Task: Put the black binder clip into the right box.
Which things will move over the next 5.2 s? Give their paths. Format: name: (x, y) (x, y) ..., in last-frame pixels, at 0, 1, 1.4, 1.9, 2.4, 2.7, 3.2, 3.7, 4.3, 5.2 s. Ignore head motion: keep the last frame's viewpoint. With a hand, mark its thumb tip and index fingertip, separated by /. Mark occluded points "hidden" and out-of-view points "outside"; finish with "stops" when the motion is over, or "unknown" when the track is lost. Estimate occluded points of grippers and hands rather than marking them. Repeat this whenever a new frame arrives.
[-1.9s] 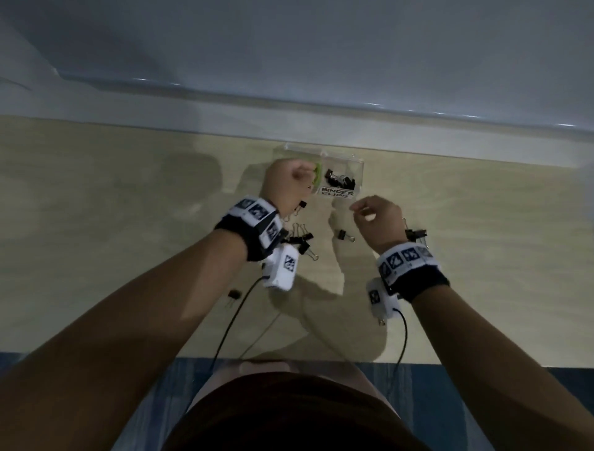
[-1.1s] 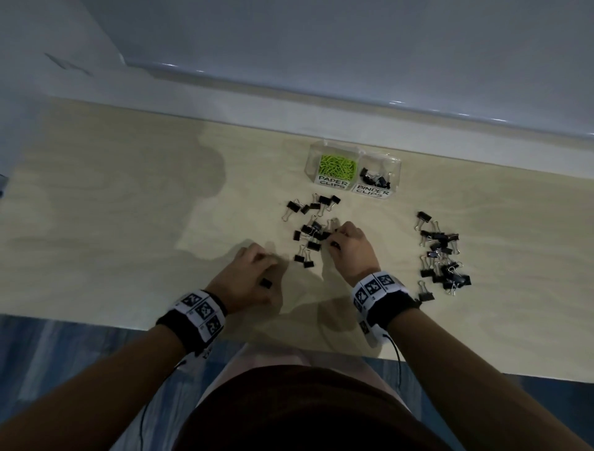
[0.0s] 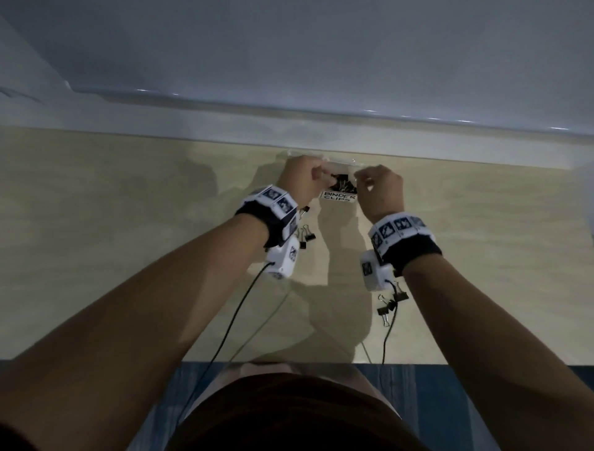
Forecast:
black binder clip: hidden (300, 240) (298, 244) (312, 250) (339, 241) (355, 178) hidden hidden hidden hidden
black binder clip: (305, 207) (305, 207) (305, 207) (305, 207) (305, 207) (305, 207) (305, 216) (307, 233) hidden hidden
black binder clip: (293, 210) (293, 210) (293, 210) (293, 210) (293, 210) (293, 210) (293, 210) (293, 210) (310, 227) (353, 214)
left hand: (333, 181)/(329, 179) (274, 242)/(277, 232) (274, 251)/(274, 237) (273, 243)/(272, 237) (344, 171)/(341, 164) (276, 197)/(280, 193) (273, 226)/(275, 214) (270, 222)/(274, 217) (280, 223)/(277, 219) (324, 197)/(323, 198)
right hand: (360, 179)/(354, 177) (302, 239)/(292, 233) (295, 243)/(297, 242) (305, 253)/(307, 252) (332, 246)/(334, 239) (348, 181)/(350, 177) (314, 222)/(297, 205) (317, 231)/(314, 231) (312, 233)/(311, 225) (348, 220)/(349, 214)

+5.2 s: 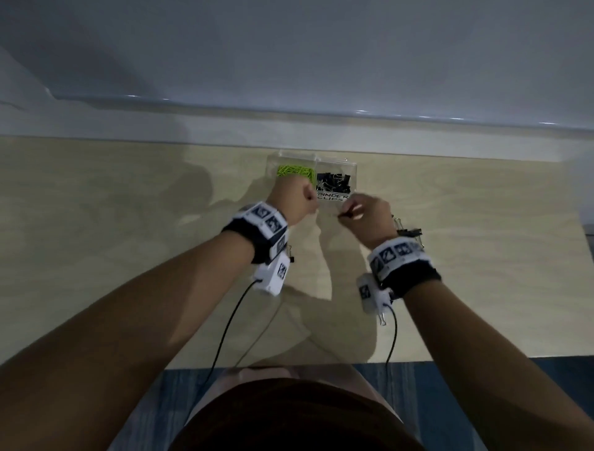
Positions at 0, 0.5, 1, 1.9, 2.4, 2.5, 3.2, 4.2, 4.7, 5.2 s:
black binder clip: (264, 270) (264, 270) (264, 270) (288, 220) (303, 189) hidden hidden hidden hidden hidden
black binder clip: (276, 260) (276, 260) (276, 260) (327, 224) (358, 202) (352, 184) hidden hidden hidden hidden
black binder clip: (280, 237) (280, 237) (280, 237) (280, 237) (280, 237) (280, 239) (278, 254) hidden hidden hidden
black binder clip: (385, 216) (385, 216) (385, 216) (385, 216) (385, 216) (385, 216) (385, 216) (352, 225) (334, 230) hidden
black binder clip: hidden hidden hidden hidden hidden hidden hidden (398, 238) (357, 249) (348, 182)
left hand: (316, 199)/(315, 199) (274, 216)/(278, 214) (268, 251)/(271, 239) (269, 270)/(265, 257) (312, 193)/(312, 195) (329, 173)/(329, 174) (261, 251)/(280, 252) (386, 225)/(383, 223) (340, 229)/(343, 225) (336, 168)/(341, 162)
right hand: (341, 221)/(342, 215) (322, 238)/(313, 235) (297, 257)/(292, 255) (279, 269)/(277, 251) (352, 200)/(346, 201) (354, 177)/(350, 177) (287, 292)/(276, 290) (396, 241)/(394, 236) (354, 253)/(355, 248) (357, 189)/(343, 179)

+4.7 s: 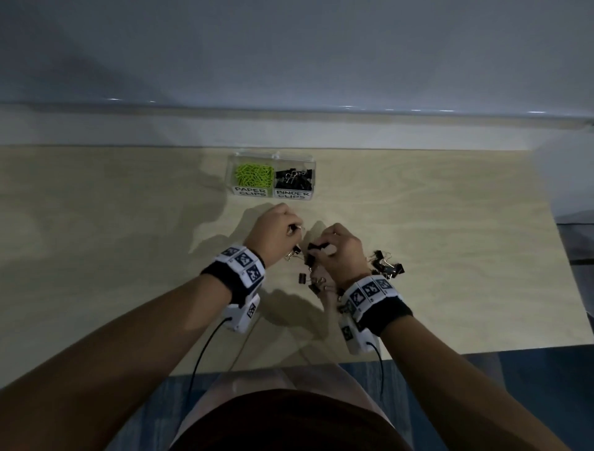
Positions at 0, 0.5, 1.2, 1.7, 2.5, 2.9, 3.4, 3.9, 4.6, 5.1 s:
black binder clip: (317, 246) (304, 179) hidden hidden hidden hidden hidden hidden hidden hidden
black binder clip: hidden hidden hidden hidden (349, 247) (302, 170) hidden hidden hidden hidden
black binder clip: hidden hidden (322, 259) (322, 259) (308, 267) (297, 266) (289, 269) (301, 278) (294, 242) (288, 216)
black binder clip: hidden hidden hidden hidden hidden hidden (356, 252) (369, 264) (357, 275) (314, 181)
left hand: (298, 227)/(302, 222) (288, 164)/(295, 158) (294, 244)/(301, 240) (319, 289)/(323, 249) (313, 276)/(309, 255) (295, 268)/(295, 262) (287, 269)/(291, 257) (297, 281)/(305, 279) (304, 297)/(305, 290) (295, 221)/(296, 215)
right hand: (314, 251)/(316, 246) (314, 185)/(300, 176) (387, 257)/(384, 257) (354, 286)/(366, 256) (344, 252)/(347, 246) (297, 176)/(299, 169) (362, 258)/(345, 248) (354, 266)/(361, 264) (353, 279)/(354, 278) (315, 185)/(317, 181)

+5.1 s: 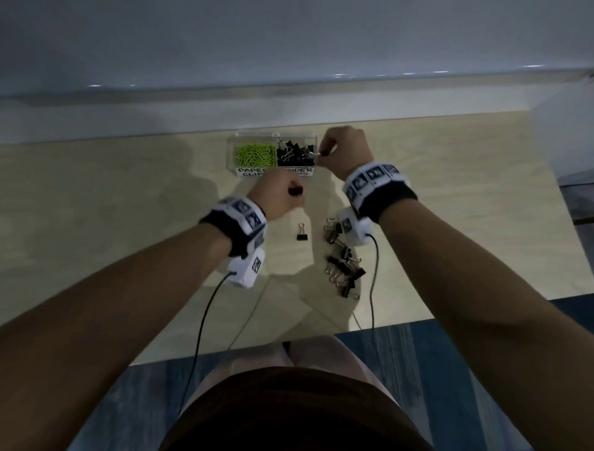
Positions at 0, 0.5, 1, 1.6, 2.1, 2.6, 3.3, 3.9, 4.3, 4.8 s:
black binder clip: (343, 219) (343, 219) (355, 229) hidden hidden hidden hidden hidden hidden hidden
black binder clip: hidden hidden hidden hidden hidden (347, 256) (358, 256) (345, 266) (340, 213) (302, 144)
left hand: (302, 196)/(302, 190) (304, 155)/(304, 141) (315, 234)/(320, 232) (332, 238)/(332, 236) (293, 162)/(298, 162) (296, 178)/(313, 168) (334, 256)/(338, 250) (315, 252)/(316, 252) (296, 161)/(295, 158) (282, 150)/(285, 149)
right hand: (318, 159)/(321, 154) (351, 212)/(335, 212) (352, 234)/(342, 226) (347, 261)/(341, 252) (317, 160)/(318, 153) (350, 197)/(334, 194) (361, 262)/(357, 254) (348, 274)/(345, 268) (336, 223)/(335, 212) (298, 155)/(297, 140)

